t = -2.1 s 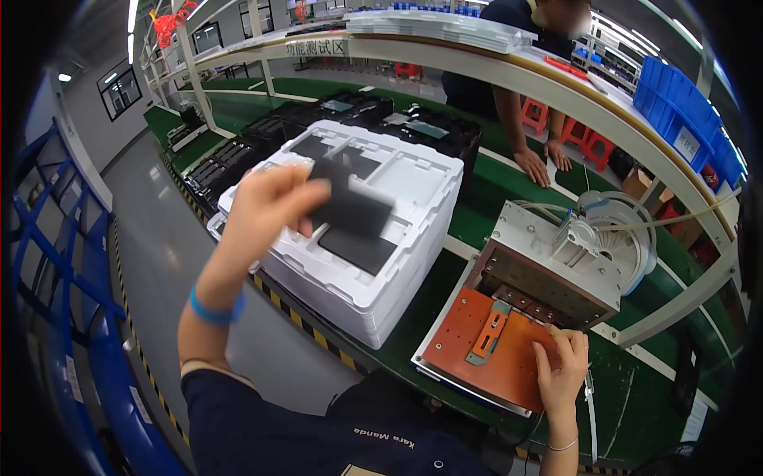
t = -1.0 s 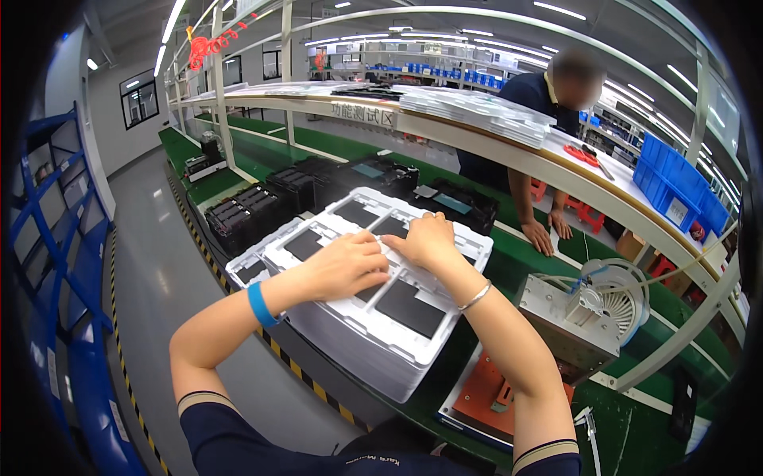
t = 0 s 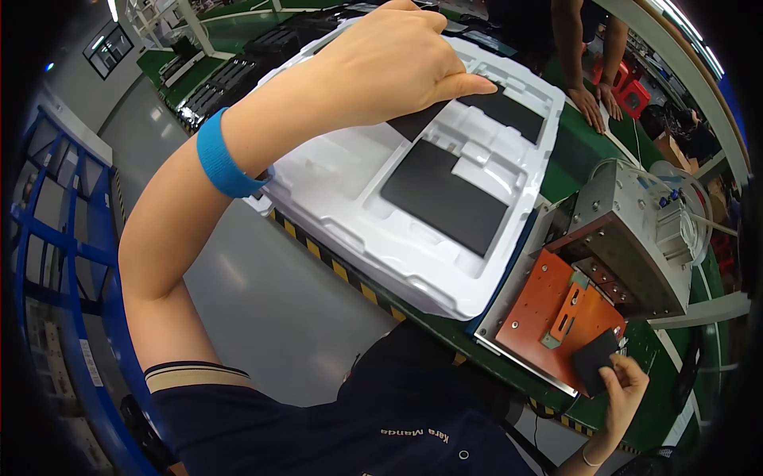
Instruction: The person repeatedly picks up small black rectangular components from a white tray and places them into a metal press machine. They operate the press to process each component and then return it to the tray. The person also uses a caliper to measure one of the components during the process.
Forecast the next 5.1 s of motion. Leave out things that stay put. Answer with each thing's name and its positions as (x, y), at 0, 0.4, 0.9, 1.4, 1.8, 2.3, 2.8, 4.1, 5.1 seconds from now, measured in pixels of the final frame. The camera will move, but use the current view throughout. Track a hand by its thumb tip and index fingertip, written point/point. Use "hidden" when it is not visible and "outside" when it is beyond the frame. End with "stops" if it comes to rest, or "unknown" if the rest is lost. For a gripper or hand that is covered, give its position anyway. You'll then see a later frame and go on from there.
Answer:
black L-shaped battery cell: (596, 361) (579, 345) (575, 340) (567, 336) (572, 339) (580, 314) (577, 315) (581, 313) (537, 293)
black L-shaped battery cell: (416, 121) (461, 111) (461, 103) stops
left hand: (474, 98)/(441, 88) (504, 85)/(466, 87) (488, 415)/(472, 360) (519, 394)/(552, 349) (518, 397)/(552, 347) (545, 376)/(568, 323) (543, 378)/(564, 329) (545, 368)/(568, 325) (479, 285)/(487, 186)
right hand: (599, 375)/(610, 364) (577, 353)/(594, 336) (580, 335)/(588, 321) (574, 329)/(584, 305) (571, 345)/(591, 318) (571, 341)/(587, 320) (569, 346)/(585, 323) (572, 341)/(586, 322) (616, 255)/(618, 233)

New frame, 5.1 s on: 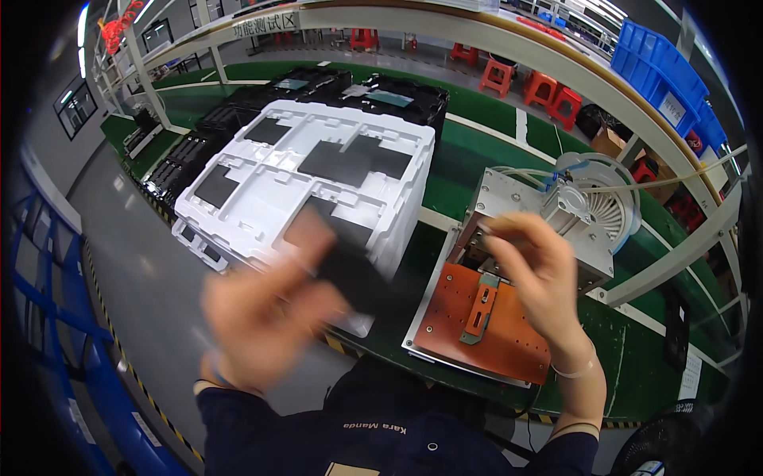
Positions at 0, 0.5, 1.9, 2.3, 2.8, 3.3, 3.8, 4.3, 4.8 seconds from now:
black L-shaped battery cell: (358, 276) (290, 118) (302, 140) stops
black L-shaped battery cell: (334, 164) (323, 166) (504, 330) (494, 327) (498, 330) (499, 315) (495, 319) (495, 323) (508, 320)
left hand: (330, 282)/(313, 217) (274, 107)/(269, 100) (341, 343)/(372, 304) (465, 389)/(484, 342) (465, 394)/(483, 338) (475, 383)/(491, 330) (474, 386)/(487, 335) (475, 383)/(487, 336) (477, 363)/(493, 319)
right hand: (487, 244)/(485, 226) (331, 192)/(339, 165) (512, 323)/(508, 309) (504, 322)/(503, 297) (500, 354)/(515, 325) (501, 339)/(511, 315) (501, 341)/(509, 318) (501, 342)/(510, 319) (508, 338)/(517, 311)

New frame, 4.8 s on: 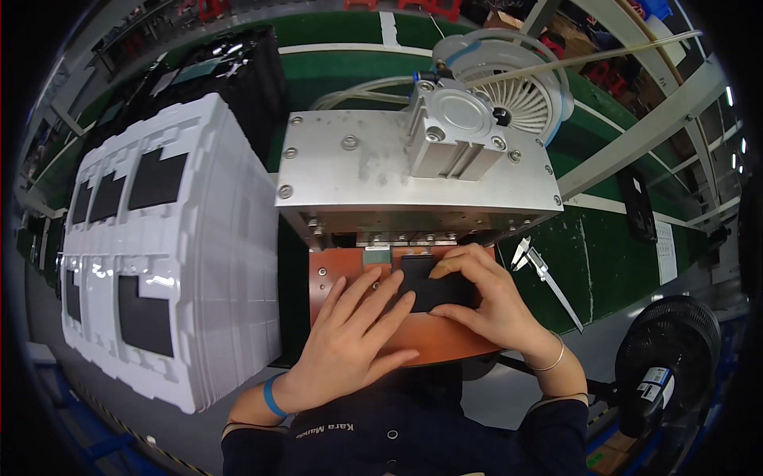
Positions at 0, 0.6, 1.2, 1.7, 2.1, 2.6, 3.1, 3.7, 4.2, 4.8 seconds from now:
black L-shaped battery cell: (432, 286) (449, 304) (394, 330) (184, 332) (73, 305) (106, 307) (99, 305) stops
black L-shaped battery cell: (144, 320) (144, 320) (144, 320) (144, 320) (144, 320) (144, 320) (151, 315) (177, 315) (427, 308) (414, 312)
black L-shaped battery cell: (73, 296) (73, 296) (73, 296) (73, 296) (73, 296) (73, 296) (94, 287) (142, 214) (127, 243) (127, 243)
left hand: (410, 354)/(409, 298) (430, 301)/(422, 249) (372, 318)/(368, 282) (310, 438)/(284, 428) (59, 311)/(52, 287) (118, 332)/(109, 300) (86, 260)/(86, 259) (130, 171)/(139, 173) (260, 439)/(242, 435) (405, 379)/(407, 328)
right hand: (440, 309)/(439, 276) (470, 304)/(482, 271) (457, 300)/(457, 280) (468, 260)/(470, 239) (277, 286)/(246, 267) (126, 229)/(131, 194) (187, 328)/(199, 266) (265, 306)/(253, 239) (440, 301)/(441, 286) (422, 295)/(409, 275)

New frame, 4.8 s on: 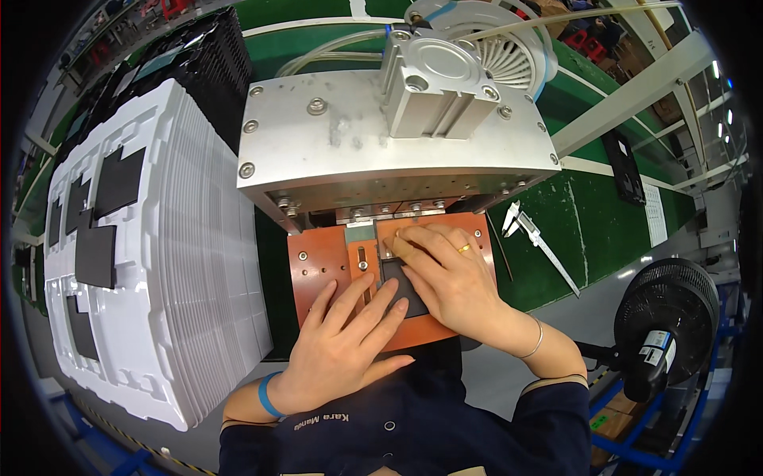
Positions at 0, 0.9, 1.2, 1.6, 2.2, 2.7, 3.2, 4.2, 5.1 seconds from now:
black L-shaped battery cell: (407, 289) (409, 265) (406, 251) (406, 254) (414, 268) (417, 274) (412, 255) (63, 310) (60, 322)
black L-shaped battery cell: (95, 256) (95, 256) (95, 256) (95, 256) (95, 256) (95, 256) (95, 256) (97, 247) (422, 281)
left hand: (405, 361)/(400, 307) (410, 353)/(397, 283) (410, 335)/(395, 270) (411, 339)/(397, 278) (407, 344)/(398, 283) (408, 346)/(399, 283) (405, 334)/(399, 275) (47, 309)/(39, 297) (373, 396)/(376, 370)
right hand: (413, 270)/(397, 250) (425, 298)/(425, 266) (421, 284)/(421, 252) (422, 291)/(422, 258) (422, 294)/(424, 261) (423, 295)/(424, 264) (426, 285)/(429, 258) (128, 271)/(108, 229) (446, 303)/(445, 271)

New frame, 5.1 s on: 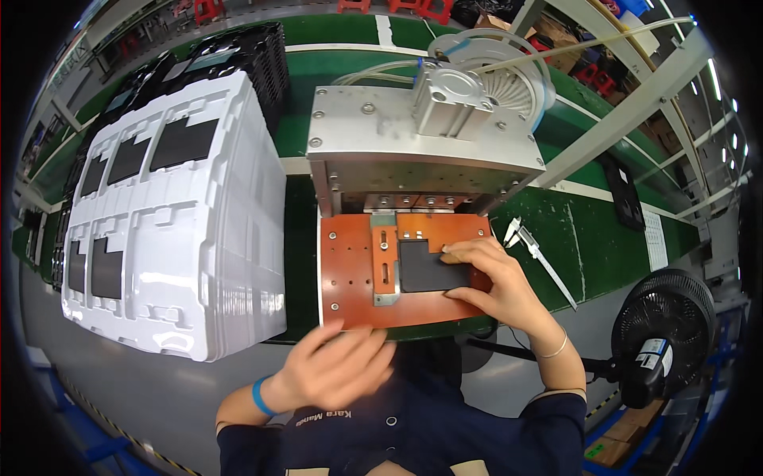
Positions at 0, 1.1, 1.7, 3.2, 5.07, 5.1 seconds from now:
black L-shaped battery cell: (430, 269) (421, 269) (425, 270) (418, 254) (413, 304) (406, 305)
left hand: (379, 374)/(385, 347) (412, 335)/(412, 283) (417, 341)/(412, 283) (418, 328)/(414, 274) (409, 312)/(406, 291) (401, 315)/(400, 296)
right hand: (451, 294)/(451, 263) (434, 254)/(428, 235) (439, 286)/(440, 251) (435, 280)/(436, 253) (441, 300)/(447, 279) (440, 282)/(442, 264)

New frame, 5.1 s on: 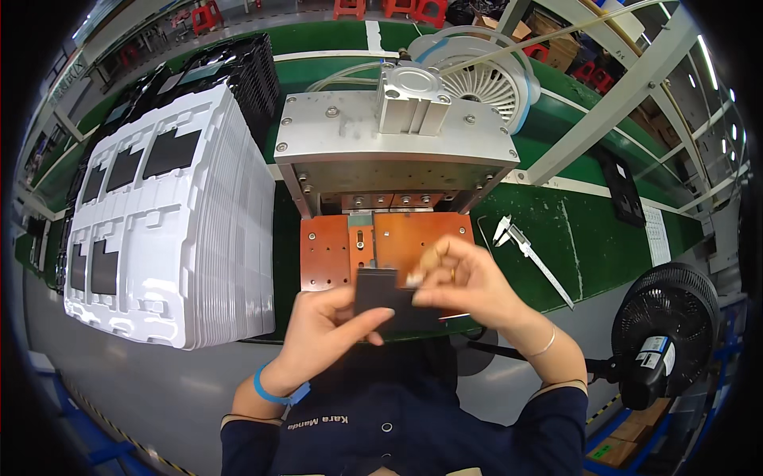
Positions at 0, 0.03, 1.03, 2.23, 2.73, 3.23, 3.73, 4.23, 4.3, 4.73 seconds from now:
black L-shaped battery cell: (172, 152) (172, 152) (172, 152) (172, 152) (172, 152) (171, 147) (131, 142) (53, 243) (58, 252) hidden
black L-shaped battery cell: (124, 169) (124, 169) (124, 169) (124, 169) (124, 169) (118, 152) (88, 157) (36, 230) (40, 244) (96, 235)
black L-shaped battery cell: (104, 269) (104, 269) (104, 269) (104, 269) (104, 269) (95, 256) (80, 266) (55, 280) (61, 286) hidden
black L-shaped battery cell: (78, 268) (78, 268) (78, 268) (78, 268) (78, 268) (61, 249) (53, 269) (59, 325) (67, 328) (124, 297)
black L-shaped battery cell: (391, 302) (383, 303) (90, 325) (151, 261) (151, 261) (150, 252) (129, 258) hidden hidden (87, 307)
white six-slot plastic tray: (123, 217) (123, 217) (123, 217) (123, 217) (123, 217) (113, 199) (117, 182) (53, 259) (58, 268) (109, 271)
left hand: (387, 310)/(384, 290) (379, 313)/(378, 294) (89, 334)/(67, 305) (84, 214)/(85, 228) (72, 194)/(77, 224) (69, 174)/(79, 194) (48, 198)/(61, 195) (40, 322)/(44, 312) (46, 333)/(50, 325) (99, 307)/(106, 306)
right hand: (419, 298)/(425, 277) (418, 280)/(420, 262) (437, 235)/(438, 228) (223, 333)/(179, 296) (229, 333)/(183, 291) (236, 330)/(186, 287) (248, 300)/(215, 239) (246, 272)/(229, 207) (244, 270)/(227, 206) (244, 259)/(233, 199)

